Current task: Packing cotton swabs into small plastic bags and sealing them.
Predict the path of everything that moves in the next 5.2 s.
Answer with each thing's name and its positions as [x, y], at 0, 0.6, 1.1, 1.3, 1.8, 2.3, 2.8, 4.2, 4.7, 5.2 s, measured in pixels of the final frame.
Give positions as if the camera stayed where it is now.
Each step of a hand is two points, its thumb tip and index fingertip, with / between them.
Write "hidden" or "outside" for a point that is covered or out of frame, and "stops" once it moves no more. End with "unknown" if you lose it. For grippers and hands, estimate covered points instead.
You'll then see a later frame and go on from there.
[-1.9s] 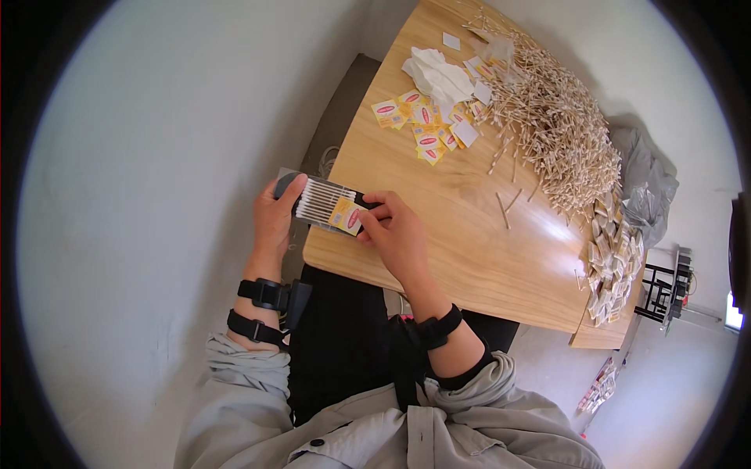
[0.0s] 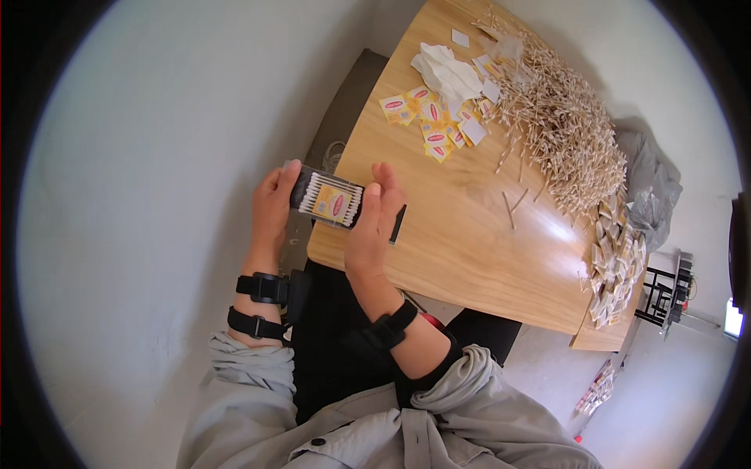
left hand: [296, 164]/[303, 177] [271, 173]/[265, 174] [448, 243]/[452, 207] [471, 258]/[484, 218] [463, 259]/[478, 221] [467, 256]/[479, 217] [464, 257]/[478, 218] [472, 255]/[485, 222] [464, 254]/[481, 220] [471, 255]/[484, 218]
right hand: [371, 188]/[384, 167] [432, 203]/[464, 190] [503, 203]/[511, 202] [480, 220]/[486, 214] [496, 159]/[514, 154] [525, 204]/[535, 198] [500, 165]/[507, 164] [493, 200]/[498, 191] [471, 175]/[478, 173] [491, 190]/[495, 185]

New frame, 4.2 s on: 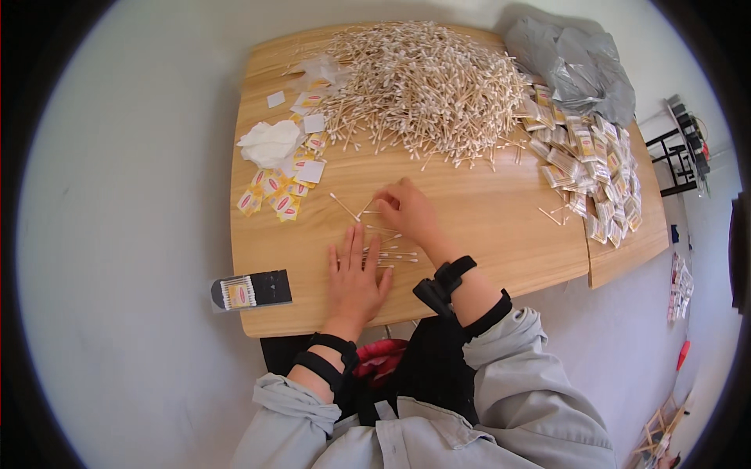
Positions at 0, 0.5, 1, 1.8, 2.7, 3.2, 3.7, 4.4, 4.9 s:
row of cotton swabs: [387, 251] [377, 255] [386, 251] [384, 258] [375, 260] [375, 267] [378, 272] [366, 272] [371, 271]
left hand: [387, 270]/[376, 235] [382, 273]/[372, 236] [387, 271]/[371, 233] [395, 289]/[366, 238] [381, 279]/[361, 238] [386, 282]/[363, 244] [388, 293]/[369, 253] [378, 300]/[341, 254] [391, 305]/[358, 256]
right hand: [381, 208]/[380, 197] [344, 203]/[351, 196] [377, 200]/[380, 192] [428, 207]/[409, 200] [414, 232]/[403, 216] [388, 252]/[390, 238] [387, 256]/[390, 250] [398, 250]/[398, 236] [400, 242]/[384, 228]

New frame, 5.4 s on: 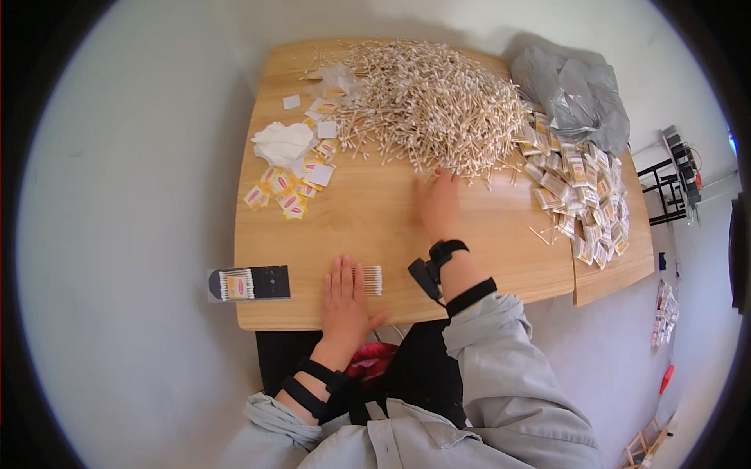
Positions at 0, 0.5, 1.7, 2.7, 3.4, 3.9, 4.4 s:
row of cotton swabs: [366, 280] [366, 278] [286, 279] [278, 279] [277, 279] [270, 280] [258, 281]
left hand: [384, 312]/[356, 264] [386, 310]/[357, 262] [310, 306]/[280, 262] [275, 295]/[239, 261] [228, 262]/[239, 267] stops
right hand: [423, 182]/[439, 175] [413, 235]/[415, 232] [299, 256]/[300, 235] [291, 254]/[288, 230] [292, 254]/[286, 232] [284, 255]/[277, 231] [271, 256]/[266, 232]

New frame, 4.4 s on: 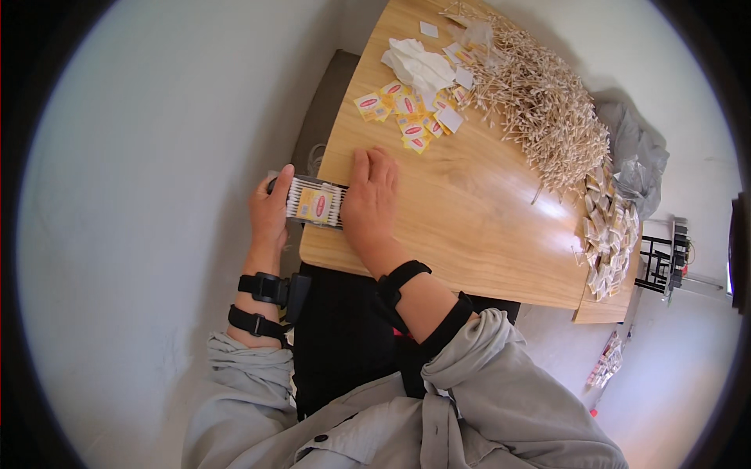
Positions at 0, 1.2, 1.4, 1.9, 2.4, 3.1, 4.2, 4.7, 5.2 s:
row of cotton swabs: [329, 204] [310, 199] stops
loose clump of cotton swabs: hidden hidden hidden [541, 161] [545, 163] [532, 184] [545, 191] [519, 192] [584, 224]
left hand: [287, 166]/[292, 177] [287, 168]/[287, 189] [263, 177]/[268, 185] [429, 236]/[420, 193] [439, 247]/[438, 202] [440, 238]/[438, 194] [460, 222]/[481, 194] [444, 249]/[463, 224] [445, 220]/[451, 187]
right hand: [356, 180]/[361, 150] [337, 189]/[344, 166] [351, 193]/[365, 170] [534, 179]/[567, 190] [526, 160]/[547, 155] [476, 189]/[501, 177] [490, 201]/[493, 197] [501, 190]/[504, 181] [468, 221]/[472, 206]

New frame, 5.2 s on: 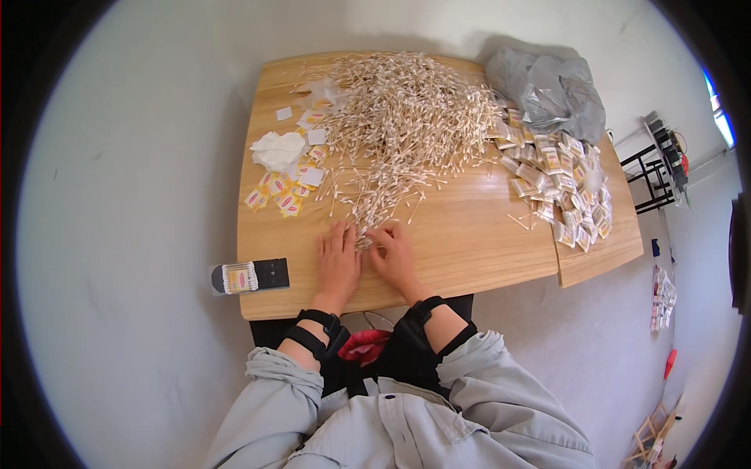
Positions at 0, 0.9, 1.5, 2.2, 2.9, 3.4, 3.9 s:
small bunch of cotton swabs: [361, 240] [354, 253] [364, 247] [376, 249] [368, 245] [350, 257] [377, 242]
left hand: [358, 253]/[348, 225] [359, 272]/[338, 242] [356, 258]/[358, 237] [382, 274]/[372, 230] [369, 277]/[355, 240] [349, 279]/[332, 246] [361, 258]/[365, 240]
right hand: [374, 246]/[367, 232] [387, 234]/[381, 215] [396, 220]/[394, 217] [391, 247]/[385, 233] [392, 241]/[391, 236] [417, 219]/[417, 216] [402, 239]/[403, 234]

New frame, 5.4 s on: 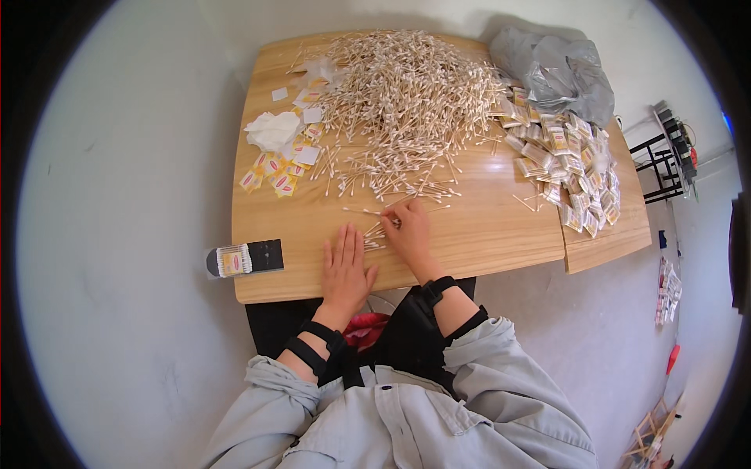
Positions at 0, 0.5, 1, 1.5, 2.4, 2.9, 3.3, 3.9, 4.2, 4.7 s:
right hand: [385, 219]/[386, 214] [384, 230]/[380, 226] [387, 230]/[383, 222] [378, 230]/[380, 224] [378, 228]/[379, 222] [378, 227]/[379, 223] [377, 227]/[379, 223] [380, 234]/[381, 227] [379, 232]/[381, 227] [375, 228]/[380, 225]

